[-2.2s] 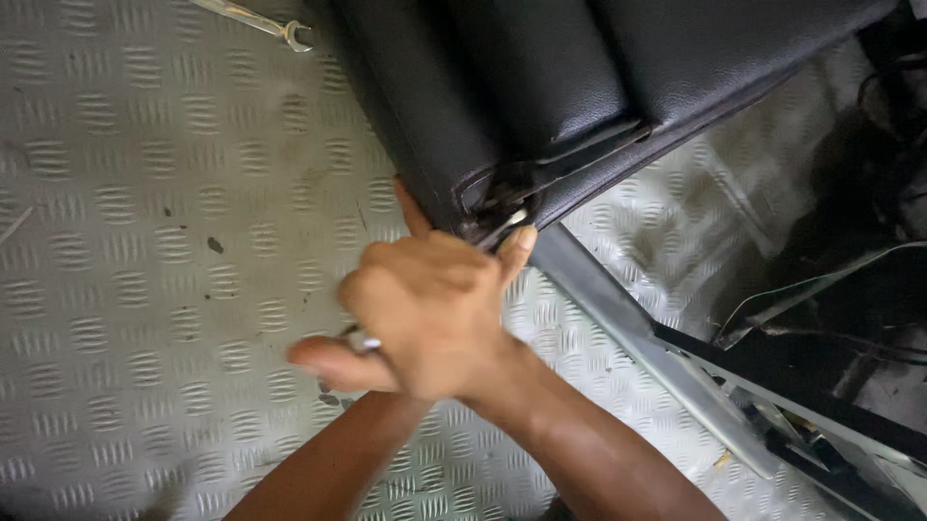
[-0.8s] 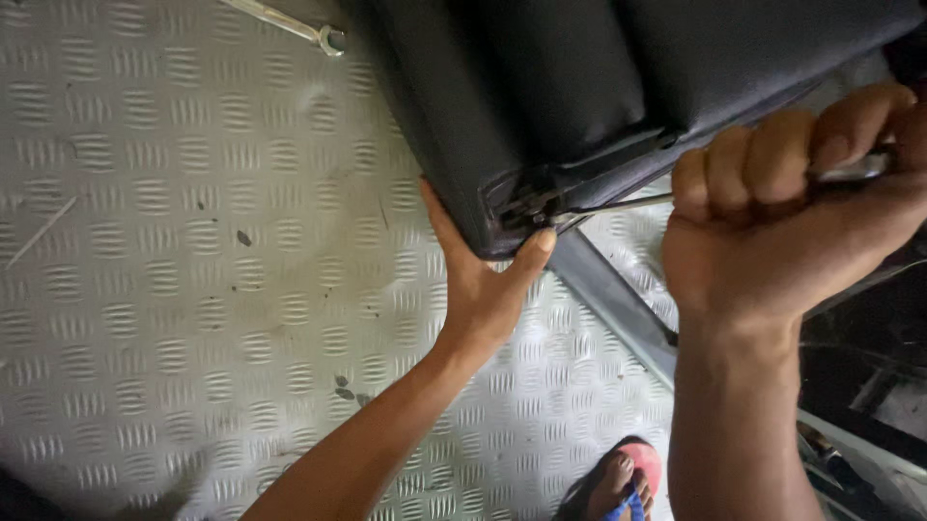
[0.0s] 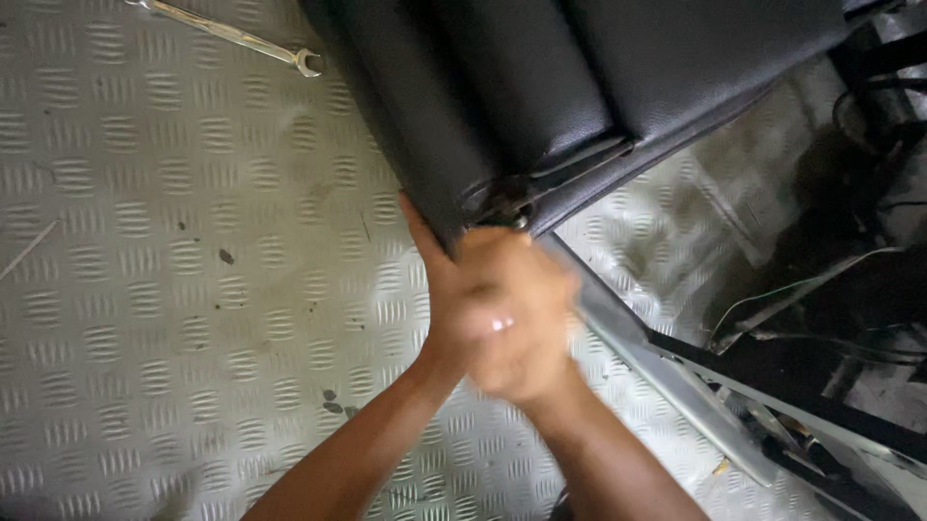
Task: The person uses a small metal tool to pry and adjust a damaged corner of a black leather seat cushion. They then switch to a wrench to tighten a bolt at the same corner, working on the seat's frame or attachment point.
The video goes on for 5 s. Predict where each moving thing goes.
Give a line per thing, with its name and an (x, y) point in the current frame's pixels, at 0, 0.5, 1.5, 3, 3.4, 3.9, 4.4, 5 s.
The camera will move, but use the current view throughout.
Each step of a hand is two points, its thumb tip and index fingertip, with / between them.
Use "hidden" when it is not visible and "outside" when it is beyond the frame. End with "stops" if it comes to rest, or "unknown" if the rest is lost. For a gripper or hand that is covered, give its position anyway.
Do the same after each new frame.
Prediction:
small silver combination wrench: (510, 268) (425, 277) (419, 265) (594, 219) (509, 255) (425, 276) (420, 280) (433, 276)
black leather seat cushion: (562, 75) (558, 88) (553, 78) (561, 89) (563, 85) (564, 78) (561, 82) (563, 56)
left hand: (522, 263)/(418, 198) (518, 258)/(418, 222) (528, 244)/(425, 202) (523, 248)/(413, 203) (443, 269)/(486, 210) (526, 249)/(404, 212) (524, 241)/(402, 208) (523, 241)/(424, 196)
right hand: (438, 299)/(436, 281) (317, 347)/(350, 313) (312, 321)/(331, 286) (760, 143)/(667, 190) (443, 266)/(454, 264) (325, 339)/(351, 315) (318, 347)/(338, 313) (329, 328)/(333, 294)

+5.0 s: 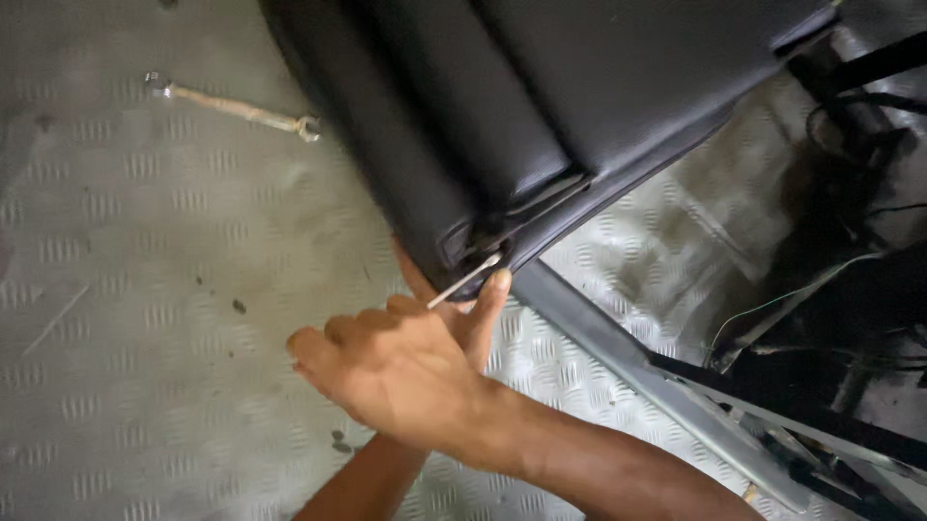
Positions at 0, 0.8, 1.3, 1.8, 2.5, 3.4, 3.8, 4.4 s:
small silver combination wrench: (411, 314) (420, 288) (554, 255) (590, 221) (474, 284) (410, 304) (429, 352) (595, 227)
left hand: (502, 274)/(408, 237) (512, 281)/(449, 250) (507, 277)/(403, 239) (503, 278)/(402, 242) (501, 301)/(410, 246) (496, 278)/(391, 240) (512, 287)/(401, 239) (504, 280)/(404, 244)
right hand: (310, 373)/(312, 339) (316, 373)/(345, 341) (635, 245)/(544, 272) (747, 161)/(627, 246) (413, 369)/(433, 327) (293, 403)/(332, 362) (391, 417)/(381, 373) (751, 173)/(634, 252)

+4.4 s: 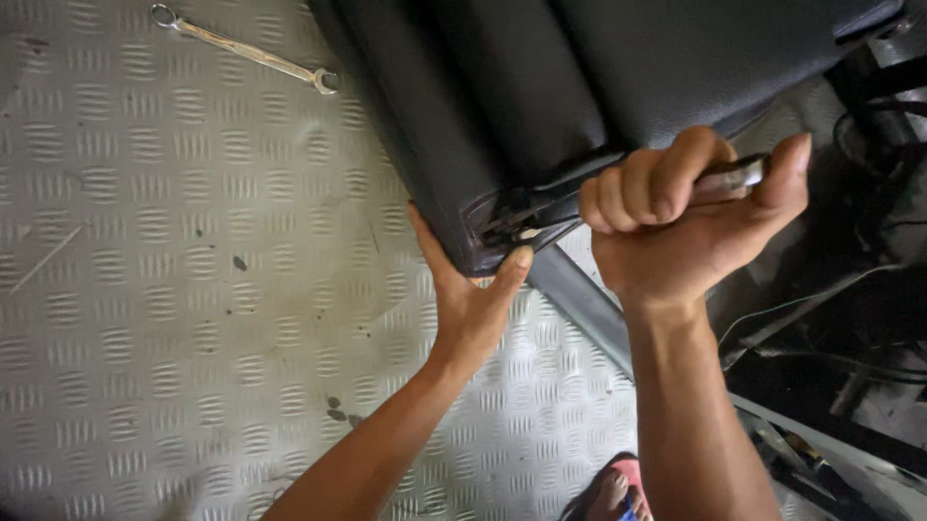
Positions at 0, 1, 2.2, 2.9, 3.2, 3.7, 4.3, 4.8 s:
small silver combination wrench: (630, 205) (433, 267) (614, 214) (601, 214) (499, 269) (429, 274) (424, 264) (589, 256)
black leather seat cushion: (572, 80) (571, 77) (572, 71) (581, 63) (575, 64) (579, 67) stops
left hand: (522, 256)/(417, 210) (519, 268)/(467, 246) (522, 255)/(414, 209) (526, 253)/(418, 211) (489, 271)/(465, 236) (527, 258)/(434, 211) (529, 254)/(436, 197) (525, 257)/(417, 204)
right hand: (809, 159)/(669, 235) (311, 337)/(367, 306) (791, 174)/(642, 248) (795, 174)/(629, 237) (441, 317)/(466, 287) (310, 342)/(363, 302) (303, 318)/(357, 290) (658, 251)/(567, 284)

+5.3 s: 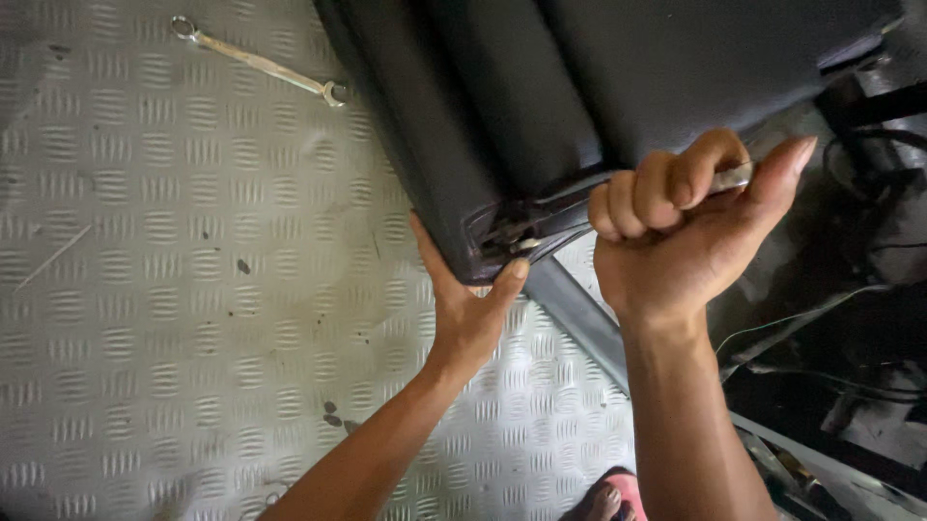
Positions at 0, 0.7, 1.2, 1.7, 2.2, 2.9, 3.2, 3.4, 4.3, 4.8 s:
small silver combination wrench: (626, 213) (502, 266) (435, 290) (434, 295) (431, 291) (614, 219) (609, 213) (570, 226) (432, 295) (602, 241)
left hand: (519, 267)/(417, 216) (505, 295)/(445, 228) (527, 274)/(416, 226) (521, 278)/(424, 237) (518, 271)/(441, 237) (524, 271)/(420, 222) (524, 271)/(423, 222) (519, 273)/(424, 226) (531, 274)/(438, 231) (526, 277)/(428, 226)
right hand: (822, 158)/(686, 228) (444, 301)/(467, 280) (321, 358)/(371, 327) (326, 373)/(358, 332) (315, 369)/(348, 334) (787, 150)/(663, 219) (792, 145)/(656, 208) (590, 223)/(542, 235) (285, 374)/(331, 335) (714, 195)/(630, 254)

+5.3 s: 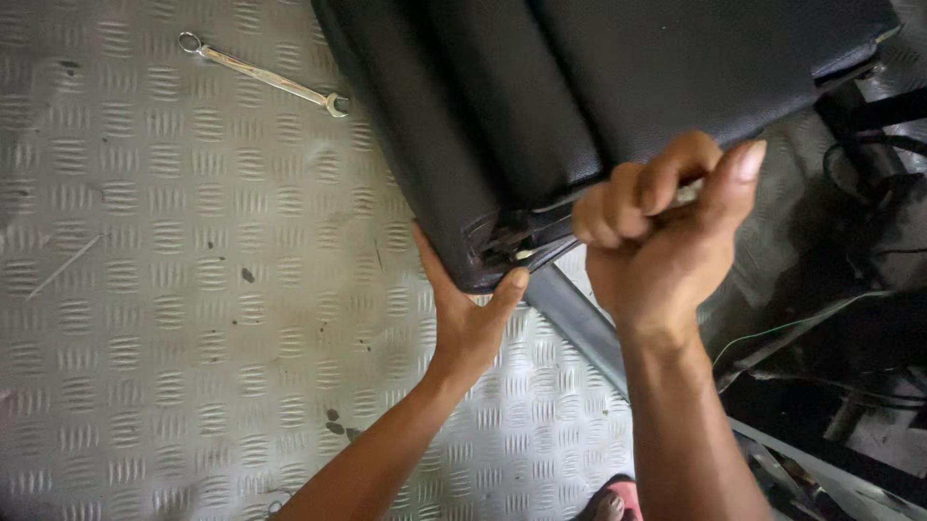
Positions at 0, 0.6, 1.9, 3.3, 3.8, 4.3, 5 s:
small silver combination wrench: (601, 224) (491, 284) (423, 283) (555, 328) (546, 349) (540, 341) (538, 337)
black leather seat cushion: (577, 101) (575, 97) (572, 96) (558, 118) (556, 116) (539, 98) (546, 105)
left hand: (521, 274)/(418, 226) (443, 312)/(487, 310) (517, 267)/(424, 222) (513, 269)/(416, 217) (515, 274)/(416, 226) (494, 274)/(421, 218) (492, 257)/(418, 211)
right hand: (764, 161)/(654, 224) (415, 348)/(437, 317) (297, 340)/(345, 309) (529, 261)/(521, 273) (527, 265)/(519, 287) (517, 260)/(507, 267) (517, 255)/(521, 255)

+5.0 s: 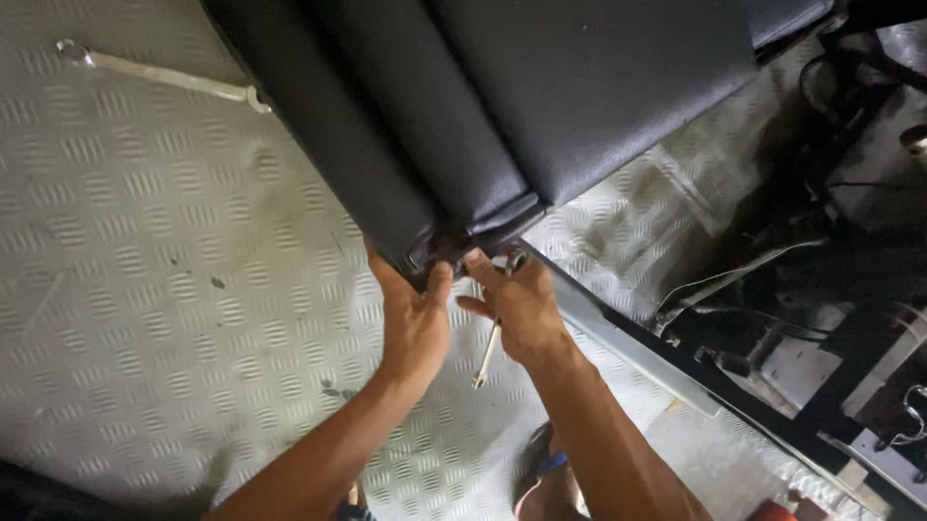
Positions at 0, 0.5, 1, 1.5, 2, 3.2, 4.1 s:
small silver combination wrench: (495, 326) (486, 307) (477, 320) (473, 308) (580, 277) (423, 353) (542, 301)
black leather seat cushion: (485, 90) (486, 95) (481, 129) (482, 130) (473, 104) (472, 149) (473, 124)
left hand: (444, 263)/(368, 220) (441, 281)/(362, 218) (437, 264)/(365, 210) (429, 251)/(358, 194) (431, 238)/(330, 170) (412, 260)/(413, 202) (417, 234)/(326, 174)
right hand: (469, 253)/(478, 243) (477, 246)/(479, 235) (474, 248)/(462, 252) (472, 237)/(478, 238) (779, 261)/(665, 298) (322, 399)/(370, 359) (686, 277)/(602, 280)

